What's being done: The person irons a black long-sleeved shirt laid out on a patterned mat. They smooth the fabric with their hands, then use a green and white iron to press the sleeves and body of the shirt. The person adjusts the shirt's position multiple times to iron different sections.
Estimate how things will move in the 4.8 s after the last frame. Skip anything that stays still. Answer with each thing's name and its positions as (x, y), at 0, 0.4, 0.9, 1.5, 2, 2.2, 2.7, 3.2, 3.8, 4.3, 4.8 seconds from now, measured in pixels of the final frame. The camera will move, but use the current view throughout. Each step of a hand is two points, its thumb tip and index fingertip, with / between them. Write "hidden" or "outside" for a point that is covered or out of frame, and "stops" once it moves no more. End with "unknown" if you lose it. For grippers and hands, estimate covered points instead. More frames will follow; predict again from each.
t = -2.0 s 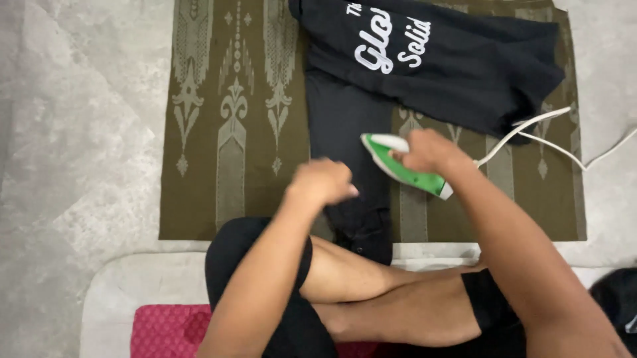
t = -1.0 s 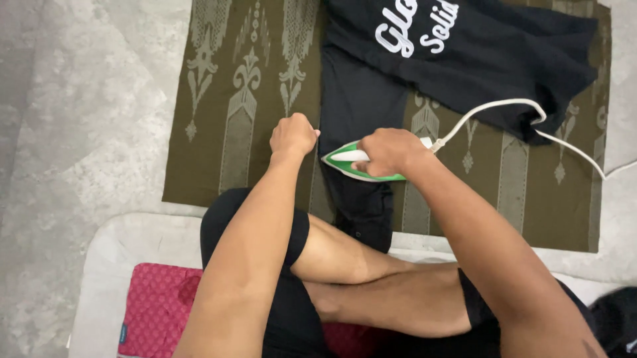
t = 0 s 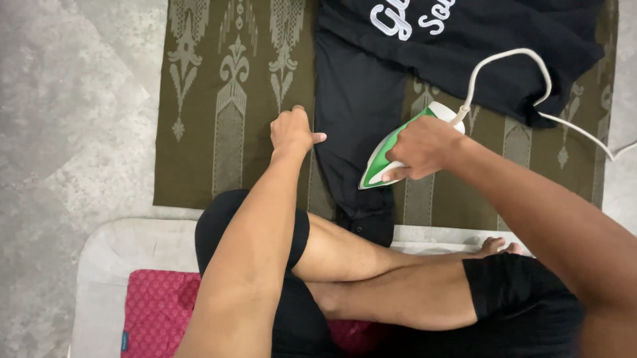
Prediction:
green and white iron: (408, 149) (401, 152) (417, 146) (410, 145) (397, 158) (402, 153) (409, 159) (409, 157) (378, 144) (357, 140) (348, 140)
left hand: (323, 138)/(300, 121) (324, 138)/(301, 117) (400, 222)/(383, 210) (387, 227)/(383, 232) (405, 259)/(385, 249) (402, 258)/(391, 248) (408, 257)/(405, 257) (409, 253)/(406, 255) (377, 240)/(354, 216) (376, 235)/(355, 226) (375, 226)/(355, 210)
right hand: (386, 173)/(403, 161) (378, 176)/(391, 164) (388, 143)/(401, 137) (384, 173)/(395, 158) (380, 195)/(387, 177) (383, 187)/(398, 170) (392, 194)/(404, 176) (387, 182)/(396, 171) (353, 154)/(364, 144) (331, 159)/(339, 148) (320, 148)/(331, 139)

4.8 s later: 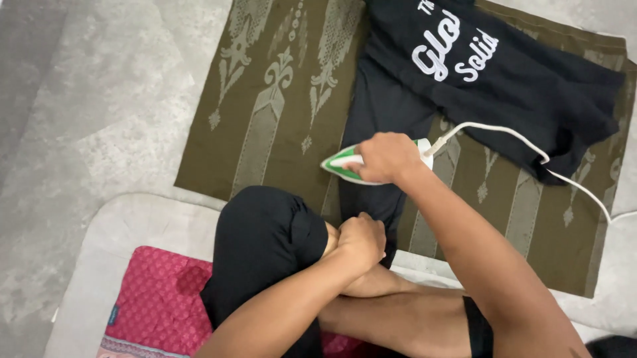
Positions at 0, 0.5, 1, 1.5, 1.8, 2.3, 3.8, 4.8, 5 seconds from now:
green and white iron: (375, 163) (390, 145) (387, 115) (383, 91) (406, 120) (390, 100) (385, 132) (445, 168) (401, 171)
left hand: (382, 249)/(365, 231) (382, 251)/(367, 231) (383, 255)/(371, 227) (384, 251)/(369, 233) (384, 257)/(373, 231) (382, 252)/(370, 235) (384, 251)/(388, 221) stops
right hand: (348, 166)/(358, 159) (367, 125)/(381, 129) (372, 77)/(393, 88) (367, 50)/(387, 70) (394, 79)/(413, 97) (377, 57)/(397, 74) (366, 106)/(384, 114) (434, 134)/(451, 147) (379, 149)/(394, 155)

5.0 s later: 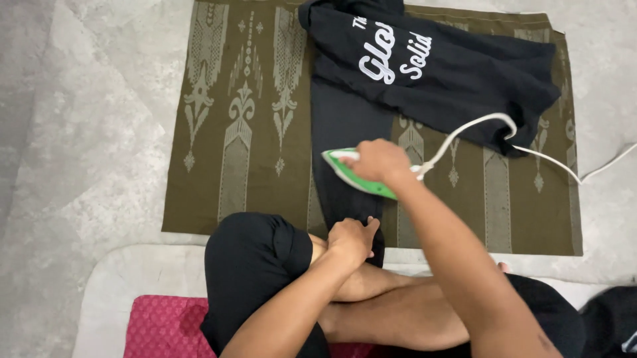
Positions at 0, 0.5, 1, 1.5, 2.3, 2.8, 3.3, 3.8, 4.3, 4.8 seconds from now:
green and white iron: (367, 173) (366, 169) (361, 173) (416, 157) (614, 230) (595, 228) outside outside outside outside
left hand: (369, 253)/(372, 220) (370, 251)/(372, 221) (371, 247)/(370, 220) (420, 233)/(414, 216) (472, 220)/(471, 220) (462, 228)/(459, 227) (451, 228)/(449, 227) (532, 234)/(531, 230) (380, 170)/(376, 153) (332, 146)/(314, 137)
right hand: (342, 158)/(359, 160) (339, 168)/(352, 161) (335, 167)/(347, 159) (426, 147)/(426, 161) outside/(634, 252) outside/(620, 254) outside outside (527, 236)/(525, 227) (515, 171)/(533, 158)

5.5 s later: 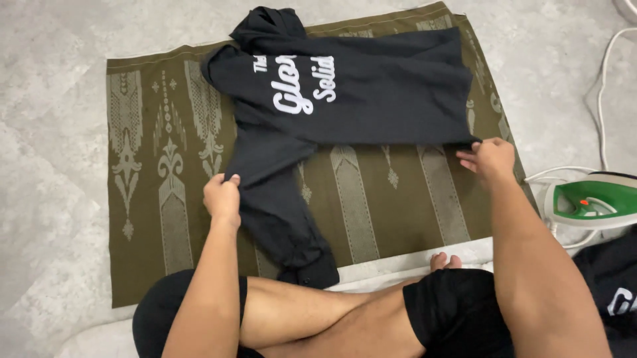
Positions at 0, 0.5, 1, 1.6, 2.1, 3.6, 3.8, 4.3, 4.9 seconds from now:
black long-sleeved shirt with white lettering: (326, 96) (328, 110) (329, 127) (327, 133) (323, 133) (322, 162) (322, 168) (321, 169) (321, 189)
left hand: (236, 176)/(233, 175) (241, 200)/(236, 205) (221, 238)/(219, 226) (205, 228)/(213, 215) (188, 222)/(177, 214) (226, 238)/(213, 215) (230, 247)/(211, 215) (232, 210)/(214, 200) (220, 196)/(196, 201)
right hand: (478, 145)/(477, 144) (472, 167)/(477, 165) (477, 208)/(474, 207) (463, 212)/(467, 210) (460, 230)/(466, 229) (454, 223)/(458, 221) (456, 233)/(462, 224) (454, 211)/(466, 203) (442, 202)/(460, 205)

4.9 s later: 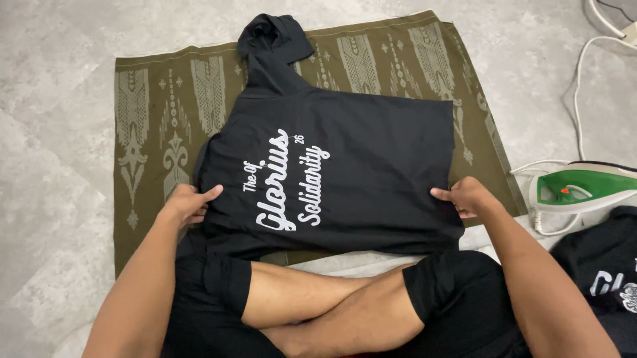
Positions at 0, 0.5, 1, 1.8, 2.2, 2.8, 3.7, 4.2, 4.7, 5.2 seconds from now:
black long-sleeved shirt with white lettering: (318, 181) (317, 198) (315, 196) (315, 195) (316, 197) (315, 209) (304, 207) (306, 208) (304, 204) (305, 203)
left hand: (223, 185)/(199, 192) (214, 237)/(192, 220) (223, 163)/(204, 157) (219, 162)/(211, 160) (218, 157)/(218, 161) (213, 203)/(212, 205) (235, 160)/(234, 161) (234, 161)/(230, 158) (234, 147)/(234, 143) (231, 141)/(235, 147)
right hand: (433, 192)/(451, 196) (445, 226)/(450, 224) (436, 176)/(454, 177) (443, 167)/(463, 167) (446, 162)/(453, 160) (453, 209)/(456, 209) (299, 90)/(316, 63) (371, 85)/(367, 73) (433, 106)/(416, 83) (403, 19)/(406, 23)

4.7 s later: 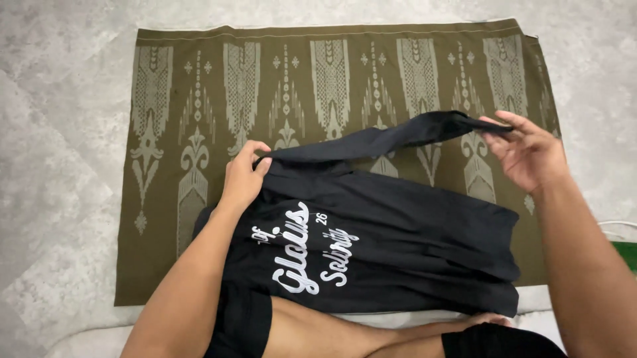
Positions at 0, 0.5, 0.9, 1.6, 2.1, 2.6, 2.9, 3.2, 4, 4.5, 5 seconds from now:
left hand: (267, 160)/(268, 155) (263, 150)/(266, 156) (260, 150)/(263, 154) (271, 161)/(261, 148) (344, 191)/(350, 165) (344, 191)/(340, 192) (330, 170)/(327, 162) (291, 154)/(284, 149) (337, 183)/(339, 146) (341, 192)/(329, 148) (343, 193)/(342, 160)
right hand: (517, 151)/(497, 116) (498, 35)/(500, 40) (408, 89)/(419, 83) (371, 166)/(393, 146) (422, 82)/(444, 70) (454, 110)/(462, 104) (484, 158)/(508, 148) (489, 133)/(513, 108) (395, 160)/(397, 127) (420, 167)/(429, 137) (616, 284)/outside

